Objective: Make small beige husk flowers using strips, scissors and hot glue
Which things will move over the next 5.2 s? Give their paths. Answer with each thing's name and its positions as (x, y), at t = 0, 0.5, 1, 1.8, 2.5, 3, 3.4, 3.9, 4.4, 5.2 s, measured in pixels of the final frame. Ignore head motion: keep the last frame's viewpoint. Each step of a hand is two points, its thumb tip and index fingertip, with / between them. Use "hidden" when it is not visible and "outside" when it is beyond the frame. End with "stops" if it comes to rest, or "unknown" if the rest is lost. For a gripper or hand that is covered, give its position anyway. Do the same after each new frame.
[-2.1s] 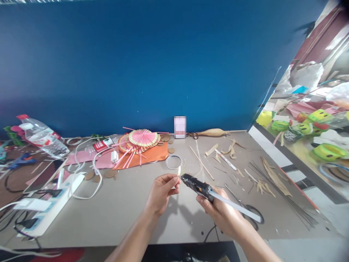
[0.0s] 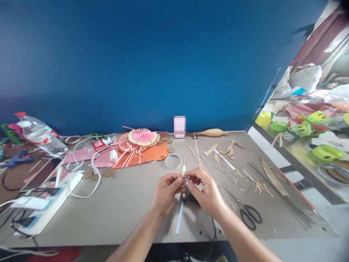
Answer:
small beige husk flower: (184, 171) (184, 174) (185, 171) (187, 172) (185, 172) (174, 170) (173, 171) (181, 172) (185, 173) (189, 172)
beige husk petal: hidden hidden hidden hidden hidden hidden hidden hidden (228, 173) (205, 170)
left hand: (185, 178)/(184, 180) (185, 178)/(185, 179) (185, 177)/(185, 178) (188, 181)/(189, 180) (187, 178)/(187, 180) (177, 177)/(176, 176) (176, 178)/(174, 177) (184, 179)/(183, 180) (188, 179)/(187, 179) (191, 177)/(191, 177)
right hand: (190, 183)/(184, 177) (188, 181)/(183, 180) (188, 180)/(185, 176) (187, 178)/(187, 178) (188, 180)/(189, 178) (226, 169)/(221, 169) (250, 164)/(248, 167) (239, 174)/(240, 173) (219, 180)/(213, 181) (204, 172)/(207, 177)

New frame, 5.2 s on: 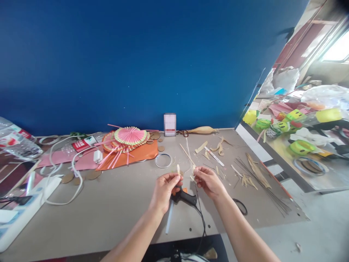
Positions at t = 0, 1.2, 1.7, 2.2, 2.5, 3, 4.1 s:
beige husk petal: (194, 168) (183, 172) (183, 172) (184, 173) (185, 177) (185, 179) (183, 185)
left hand: (180, 176)/(180, 176) (179, 175)/(179, 174) (179, 176)/(180, 175) (180, 177)/(180, 178) (181, 178)/(181, 179) (182, 180)/(184, 180) (182, 181)/(184, 182)
right hand: (194, 170)/(196, 174) (181, 179)/(181, 181) (180, 178)/(181, 181) (183, 177)/(184, 168) (183, 178)/(183, 178) (183, 178)/(184, 179) (184, 181)/(183, 180)

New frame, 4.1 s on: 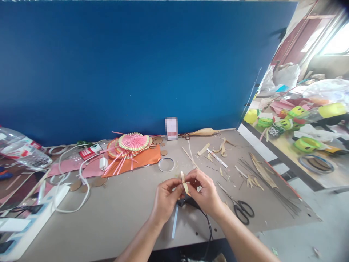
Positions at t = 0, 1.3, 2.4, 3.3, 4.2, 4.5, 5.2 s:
small beige husk flower: (183, 178) (178, 179) (176, 182) (177, 182) (179, 181) stops
beige husk petal: (186, 188) (179, 186) (176, 188) (177, 187) stops
beige husk petal: hidden hidden (196, 181) (186, 182) (187, 186) (188, 188) (187, 185)
left hand: (186, 185)/(188, 185) (181, 183)/(183, 183) (178, 185)/(181, 186) (181, 185)/(182, 186) (182, 185)/(184, 189) stops
right hand: (187, 185)/(186, 183) (193, 183)/(191, 182) (199, 181)/(197, 184) (187, 190)/(186, 180) (186, 188)/(185, 187) stops

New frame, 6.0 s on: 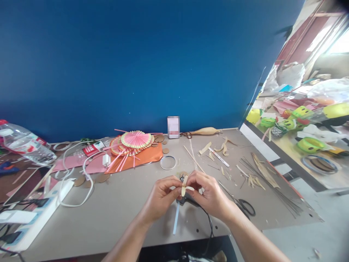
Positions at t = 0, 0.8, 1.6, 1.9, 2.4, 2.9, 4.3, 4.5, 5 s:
small beige husk flower: (184, 184) (183, 185) (181, 178) (182, 175) (183, 177) (186, 180) (185, 174) (187, 177) (184, 178)
beige husk petal: (183, 191) (179, 187) (177, 179) (178, 175) (179, 179) hidden hidden (188, 183) (184, 183)
left hand: (185, 189)/(188, 191) (184, 190)/(185, 190) (186, 180)/(186, 180) (187, 176)/(188, 176) (187, 180)/(189, 178) (184, 186)/(188, 176) (178, 175)/(180, 163) (186, 178)/(187, 178) (188, 180)/(187, 181)
right hand: (187, 189)/(187, 192) (188, 189)/(186, 191) (187, 180)/(185, 179) (188, 177)/(185, 177) (187, 178)/(187, 178) (191, 181)/(188, 181) (187, 174)/(190, 175) (188, 174)/(191, 176) (187, 181)/(187, 181)

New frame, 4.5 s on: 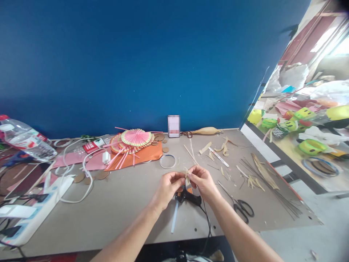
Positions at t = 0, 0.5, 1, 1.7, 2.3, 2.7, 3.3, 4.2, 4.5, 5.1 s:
beige husk petal: (187, 182) (183, 182) hidden hidden hidden (177, 178) hidden hidden hidden hidden
beige husk petal: hidden hidden hidden hidden (200, 181) (186, 183) (186, 180) hidden hidden hidden
right hand: (187, 173)/(190, 175) (187, 180)/(186, 181) (200, 179)/(196, 177) (212, 167)/(214, 166) (204, 176)/(201, 177) (190, 186)/(191, 188) (188, 186)/(188, 189) (185, 185)/(186, 190) stops

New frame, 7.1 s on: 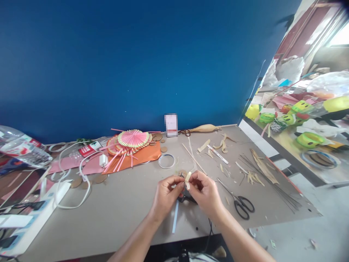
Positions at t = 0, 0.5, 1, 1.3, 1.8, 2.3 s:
small beige husk flower: (187, 180) (173, 169) (169, 170) (169, 171) (178, 173) (181, 174)
beige husk petal: hidden hidden (200, 181) (200, 180) (195, 177) (192, 181)
left hand: (186, 183)/(188, 184) (175, 175)/(174, 175) (171, 175)/(171, 176) (171, 176)/(171, 176) (180, 178)/(179, 179) (182, 180)/(183, 182)
right hand: (188, 185)/(189, 187) (194, 185)/(194, 188) (212, 183)/(208, 183) (205, 186)/(201, 185) (197, 175)/(196, 180) (195, 178)/(194, 182)

